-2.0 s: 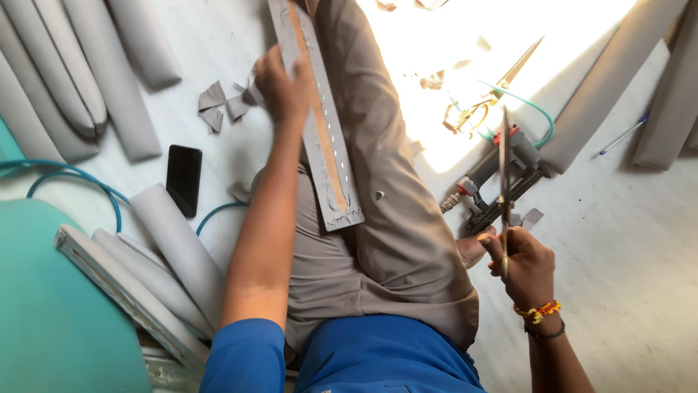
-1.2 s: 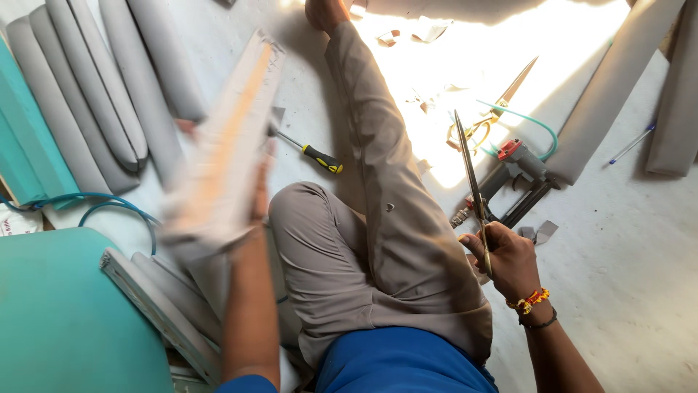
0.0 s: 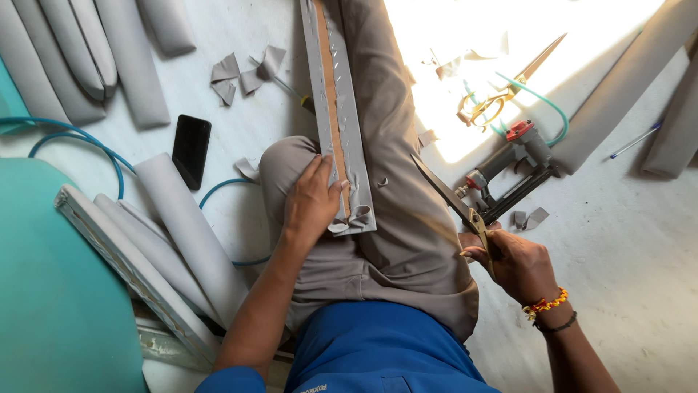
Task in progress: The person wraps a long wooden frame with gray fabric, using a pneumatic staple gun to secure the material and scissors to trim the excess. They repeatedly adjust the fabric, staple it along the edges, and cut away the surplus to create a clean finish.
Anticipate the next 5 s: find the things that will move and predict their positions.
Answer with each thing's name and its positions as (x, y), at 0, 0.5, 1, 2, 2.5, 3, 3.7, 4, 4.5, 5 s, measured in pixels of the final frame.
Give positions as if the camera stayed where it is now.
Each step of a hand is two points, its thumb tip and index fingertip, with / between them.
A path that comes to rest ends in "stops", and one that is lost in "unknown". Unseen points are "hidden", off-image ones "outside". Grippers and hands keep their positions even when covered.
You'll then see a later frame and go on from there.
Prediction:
brass-handled tailor scissors: (471, 216) (457, 240) (438, 228) (446, 231) (425, 226) (432, 227) (416, 219) (419, 230) (461, 205) (506, 194)
gray fabric-wrapped wooden panel: (337, 115) (331, 121) (331, 120) (332, 130) (332, 129) (332, 133) (329, 124) (325, 125) (333, 120) (328, 116)
left hand: (345, 179)/(326, 154) (361, 224)/(359, 217) (362, 222)/(355, 222) (348, 241)/(346, 216) (334, 223)/(343, 223) (334, 223)/(341, 219) (345, 207)/(352, 204) (361, 190)/(364, 189) (317, 107)/(283, 78) (325, 106)/(324, 101)
right hand: (465, 255)/(495, 252) (474, 279)/(492, 249) (460, 245)/(475, 229) (471, 259)/(482, 231) (454, 248)/(470, 225) (456, 254)/(472, 226) (441, 228)/(455, 222) (445, 237)/(458, 232) (462, 237)/(487, 241) (487, 230)/(494, 236)

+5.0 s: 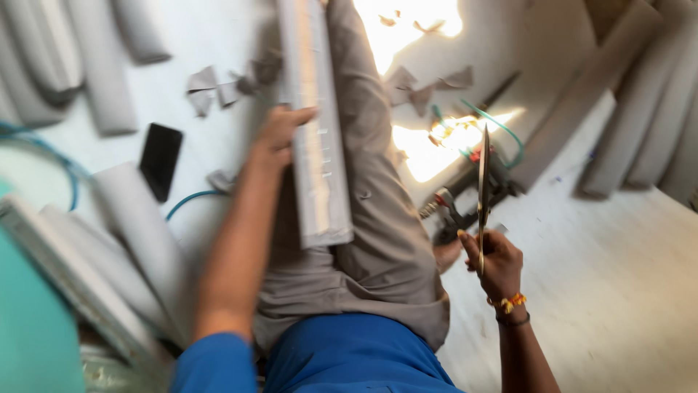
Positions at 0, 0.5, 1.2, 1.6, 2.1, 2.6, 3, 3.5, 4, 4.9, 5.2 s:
brass-handled tailor scissors: (483, 202) (623, 161) (645, 141) (652, 173) (405, 200) (441, 204) (444, 210) (466, 257) (432, 265) stops
gray fabric-wrapped wooden panel: (314, 120) (112, 276) stops
gray fabric-wrapped wooden panel: (578, 98) (578, 98) (616, 101) (512, 75) (332, 152) (328, 159) (319, 145) (326, 146) (319, 150) (318, 155) (316, 156)
left hand: (311, 110)/(309, 106) (180, 211)/(157, 204) unknown
right hand: (465, 236)/(471, 243) (578, 176)/(589, 189) (571, 152)/(597, 165) (542, 194)/(565, 191) (389, 238)/(398, 229) (419, 239)/(430, 239) (428, 247)/(441, 249) (462, 296)/(489, 280) (451, 288)/(462, 261) (448, 273)/(460, 262) (445, 285)/(462, 261)

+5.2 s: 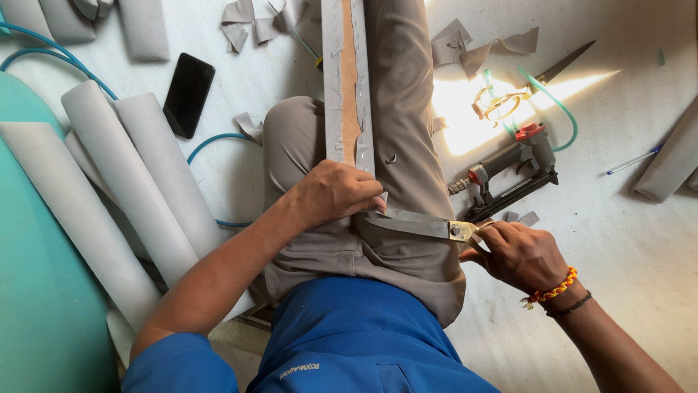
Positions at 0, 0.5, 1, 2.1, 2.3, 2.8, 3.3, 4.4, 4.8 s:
brass-handled tailor scissors: (449, 229) (425, 200) (441, 211) (433, 199) (442, 199) (431, 190) (464, 182) (478, 194) (481, 189)
gray fabric-wrapped wooden panel: (348, 96) (348, 74) (346, 71) (348, 57) (347, 57) (347, 57) (340, 62) (170, 19) (366, 51)
left hand: (386, 207)/(362, 197) (391, 202)/(365, 185) (413, 190)/(387, 176) (417, 174)/(395, 164) (416, 173)/(394, 164) (418, 189)/(396, 171) (417, 82)/(398, 88) (262, 20)/outside (357, 112)/(347, 82)
right hand: (461, 255)/(483, 234) (444, 227)/(464, 205) (457, 239)/(481, 226) (452, 228)/(476, 212) (456, 226)/(481, 212) (452, 211)/(468, 194) (472, 214)/(498, 210) (467, 227)/(497, 233) (468, 225)/(496, 231)

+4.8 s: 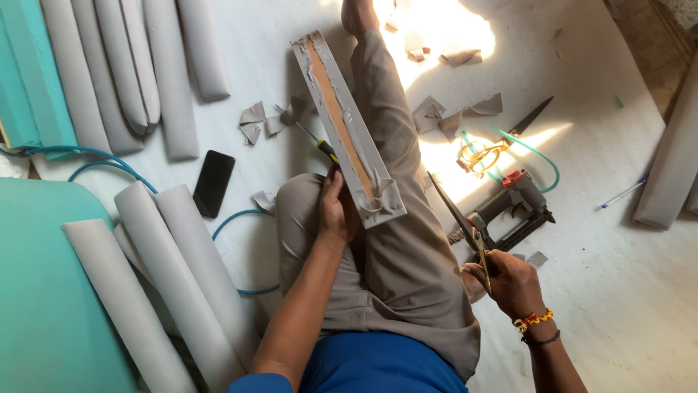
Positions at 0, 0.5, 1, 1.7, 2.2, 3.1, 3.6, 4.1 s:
brass-handled tailor scissors: (470, 231) (471, 240) (475, 271) (451, 281) (441, 277) (421, 274) (424, 277) (454, 264)
gray fabric-wrapped wooden panel: (347, 129) (340, 152) (344, 169) stops
left hand: (345, 178)/(336, 154) (349, 206)/(336, 185) (357, 257)/(338, 220) (359, 263)/(359, 260) (366, 256)/(364, 260) (351, 265)/(354, 264) (358, 261)/(365, 261) (310, 137)/(289, 121)
right hand: (464, 268)/(493, 271) (466, 272)/(493, 274) (481, 306)/(506, 291) (474, 311)/(482, 280) (467, 292)/(482, 277) (444, 297)/(453, 272) (449, 293)/(464, 281) (461, 297)/(482, 281)

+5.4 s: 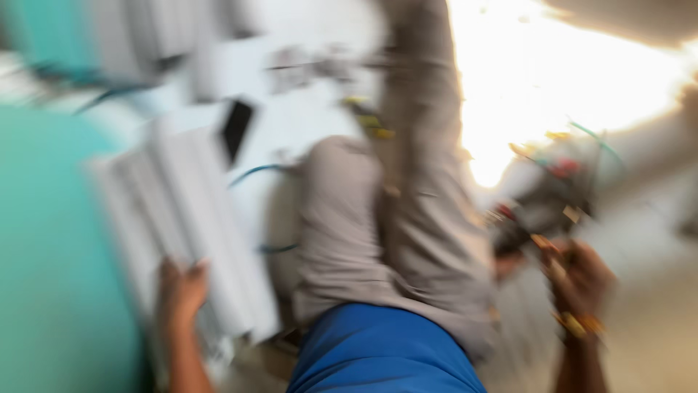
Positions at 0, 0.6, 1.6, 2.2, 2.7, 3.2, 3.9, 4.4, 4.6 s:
brass-handled tailor scissors: (551, 246) outside outside (662, 266) (571, 237) (580, 215) (513, 122) (642, 181) (642, 181)
gray fabric-wrapped wooden panel: (158, 240) hidden hidden (180, 254) stops
gray fabric-wrapped wooden panel: outside outside outside (585, 131) (365, 129) (367, 119) (397, 124) (459, 113) (470, 140)
left hand: (207, 258)/(168, 254) (303, 224)/(294, 194) (487, 233)/(498, 211) (557, 201)/(565, 168) (335, 199)/(363, 179) (341, 186)/(364, 173) (402, 228)/(379, 166) (432, 256)/(420, 212) (463, 274)/(436, 219)
right hand: (547, 250)/(554, 252) outside/(693, 236) outside (558, 260)/(594, 255) (507, 249)/(525, 244) (514, 226)/(520, 225) (473, 123)/(479, 141) (537, 43)/(483, 40) (546, 30)/(472, 28)

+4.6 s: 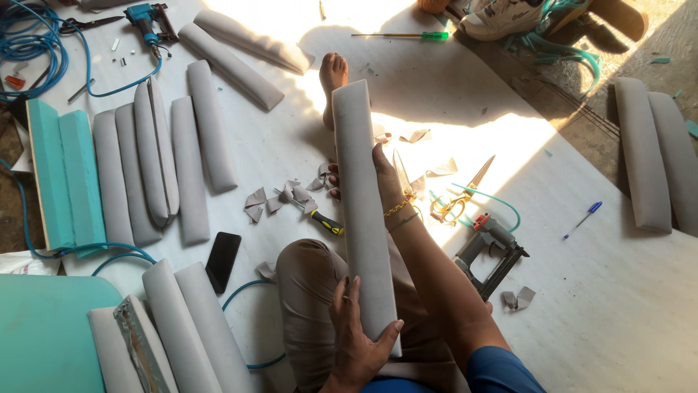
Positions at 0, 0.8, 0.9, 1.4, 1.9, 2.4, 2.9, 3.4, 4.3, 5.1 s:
gray fabric-wrapped wooden panel: (365, 216) (371, 241) (374, 241) (361, 242) (356, 232) (353, 228) (351, 230) (356, 223) (245, 241) (222, 246)
left hand: (395, 322)/(354, 277) (387, 317)/(353, 268) (390, 318)/(355, 267) (352, 315)/(347, 272) (342, 305)/(356, 283) (330, 309)/(363, 292) (317, 300)/(366, 285) (339, 298)/(358, 285) (197, 267)/(187, 204) (124, 306)/(111, 253)
right hand: (379, 143)/(338, 153) (370, 164)/(336, 169) (369, 165)/(334, 172) (379, 159)/(348, 167) (376, 153)/(353, 162) (366, 158)/(347, 166) (362, 161)/(342, 171) (363, 159)/(348, 162) (281, 262)/(273, 224) (347, 215)/(359, 195)

